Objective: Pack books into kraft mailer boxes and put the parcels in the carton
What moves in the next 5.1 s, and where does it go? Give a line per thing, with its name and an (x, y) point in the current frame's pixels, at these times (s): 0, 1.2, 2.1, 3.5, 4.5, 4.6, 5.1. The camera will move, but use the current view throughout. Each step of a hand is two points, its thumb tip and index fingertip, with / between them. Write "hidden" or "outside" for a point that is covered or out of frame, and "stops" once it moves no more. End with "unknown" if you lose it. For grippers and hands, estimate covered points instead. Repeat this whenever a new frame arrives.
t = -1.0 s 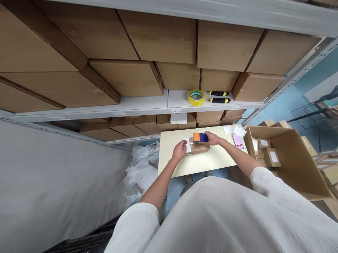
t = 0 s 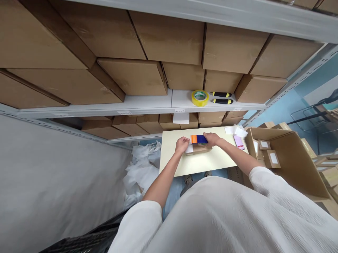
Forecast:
orange and blue tape dispenser: (199, 139) (201, 140) (200, 140) (201, 142) (225, 138) (224, 138) (222, 139)
left hand: (189, 141)/(189, 141) (177, 145)/(177, 147) (184, 145)/(181, 148) (191, 154)/(191, 138) stops
right hand: (206, 147)/(204, 139) (211, 142)/(206, 137) (210, 142)/(205, 136) (211, 144)/(208, 138) (235, 141)/(231, 136) (235, 141)/(231, 136) (232, 143)/(228, 137)

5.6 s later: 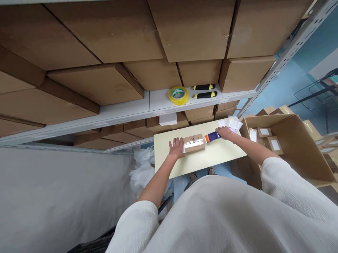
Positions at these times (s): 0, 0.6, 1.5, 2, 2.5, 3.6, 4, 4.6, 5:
small kraft mailer box: (192, 144) (193, 143) (193, 144) (191, 145) (191, 144) (187, 146) (186, 146) stops
orange and blue tape dispenser: (213, 136) (210, 136) (208, 127) (154, 108) (151, 101) stops
left hand: (184, 156)/(183, 138) (190, 153)/(188, 136) (190, 151)/(186, 139) (178, 151)/(182, 148) (176, 152)/(182, 149) (181, 155)/(183, 144) (188, 150)/(191, 143) (215, 140)/(218, 136) (222, 135)/(223, 131)
right hand: (224, 135)/(218, 132) (217, 139)/(216, 134) (213, 131)/(216, 130) (163, 111)/(163, 108) (158, 103)/(158, 100) (197, 153)/(193, 143) (201, 148)/(200, 141) (229, 131)/(227, 129) (227, 123)/(228, 117)

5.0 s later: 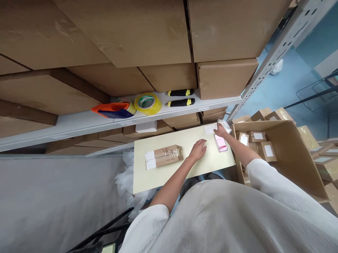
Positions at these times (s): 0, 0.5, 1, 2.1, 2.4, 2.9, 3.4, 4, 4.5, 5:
left hand: (205, 146)/(207, 141) (208, 141)/(210, 137) (210, 130)/(211, 128) (206, 130)/(206, 127) (205, 131)/(205, 128) (206, 130)/(204, 128) (206, 129)/(205, 128) (203, 130)/(202, 128) (199, 133)/(199, 131) (196, 135)/(197, 132)
right hand: (215, 130)/(217, 123) (216, 127)/(219, 125) (213, 129)/(214, 129) (210, 129)/(208, 129) (210, 129)/(208, 129) (210, 130)/(207, 129) (210, 129)/(208, 130) (212, 128)/(211, 129) (222, 126)/(218, 123) (222, 131)/(219, 128)

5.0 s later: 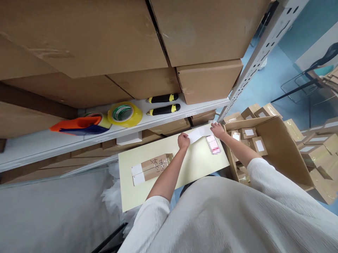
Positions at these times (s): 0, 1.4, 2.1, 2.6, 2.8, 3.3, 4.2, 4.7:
white shipping label: (195, 136) (189, 140) (175, 150) (149, 166) (145, 169) (151, 169) (153, 169) (150, 170)
left hand: (187, 140)/(187, 137) (186, 138)/(187, 137) (168, 152)/(167, 149) (136, 171)/(137, 168) (136, 174)/(133, 173) (140, 175)/(137, 172) (142, 175)/(143, 173) (153, 182)/(151, 167)
right hand: (214, 133)/(211, 130) (205, 139)/(203, 135) (187, 144)/(184, 144) (159, 161)/(159, 158) (155, 164)/(154, 162) (161, 164)/(160, 155) (162, 165)/(160, 157) (148, 182)/(150, 167)

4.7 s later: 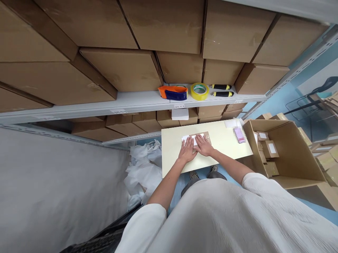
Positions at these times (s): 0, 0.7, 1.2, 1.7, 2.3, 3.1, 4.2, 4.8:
small kraft mailer box: (196, 141) (196, 141) (203, 139) (248, 139) (289, 147) (281, 158) (271, 163) hidden
white shipping label: (195, 140) (197, 140) (205, 138) (253, 137) (296, 147) (284, 158) (271, 161) hidden
left hand: (196, 150)/(194, 138) (191, 152)/(188, 139) (198, 150)/(194, 136) (236, 145)/(236, 132) (271, 148)/(278, 137) (265, 146)/(270, 138) (205, 155)/(206, 147) (168, 174)/(165, 165)
right hand: (194, 148)/(194, 138) (200, 144)/(204, 135) (210, 141)/(213, 133) (253, 141)/(254, 136) (292, 153)/(293, 149) (281, 156)/(277, 155) (219, 150)/(216, 150) (178, 159)/(176, 160)

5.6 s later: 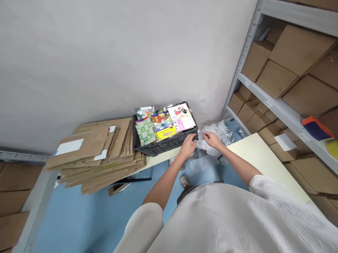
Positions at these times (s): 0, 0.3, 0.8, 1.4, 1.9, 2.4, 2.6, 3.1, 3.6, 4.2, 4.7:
white and pink illustrated book: (181, 117) (181, 117) (181, 117) (183, 119) (181, 120) (202, 133) (220, 147) (249, 155) (258, 152) (254, 148) (255, 148)
left hand: (194, 140)/(197, 134) (166, 136)/(171, 130) (147, 132)/(151, 126) (160, 126)/(165, 121) (167, 129)/(172, 123) (188, 126)/(193, 123) (215, 135)/(219, 135) (244, 148)/(243, 149) unknown
right hand: (204, 136)/(202, 136) (177, 130)/(176, 130) (159, 127)/(158, 127) (177, 116)/(185, 110) (184, 114)/(185, 109) (204, 123)/(201, 120) (221, 138)/(218, 136) (262, 155)/(263, 152) (260, 162)/(262, 161) (256, 150)/(254, 150) (260, 154)/(261, 153)

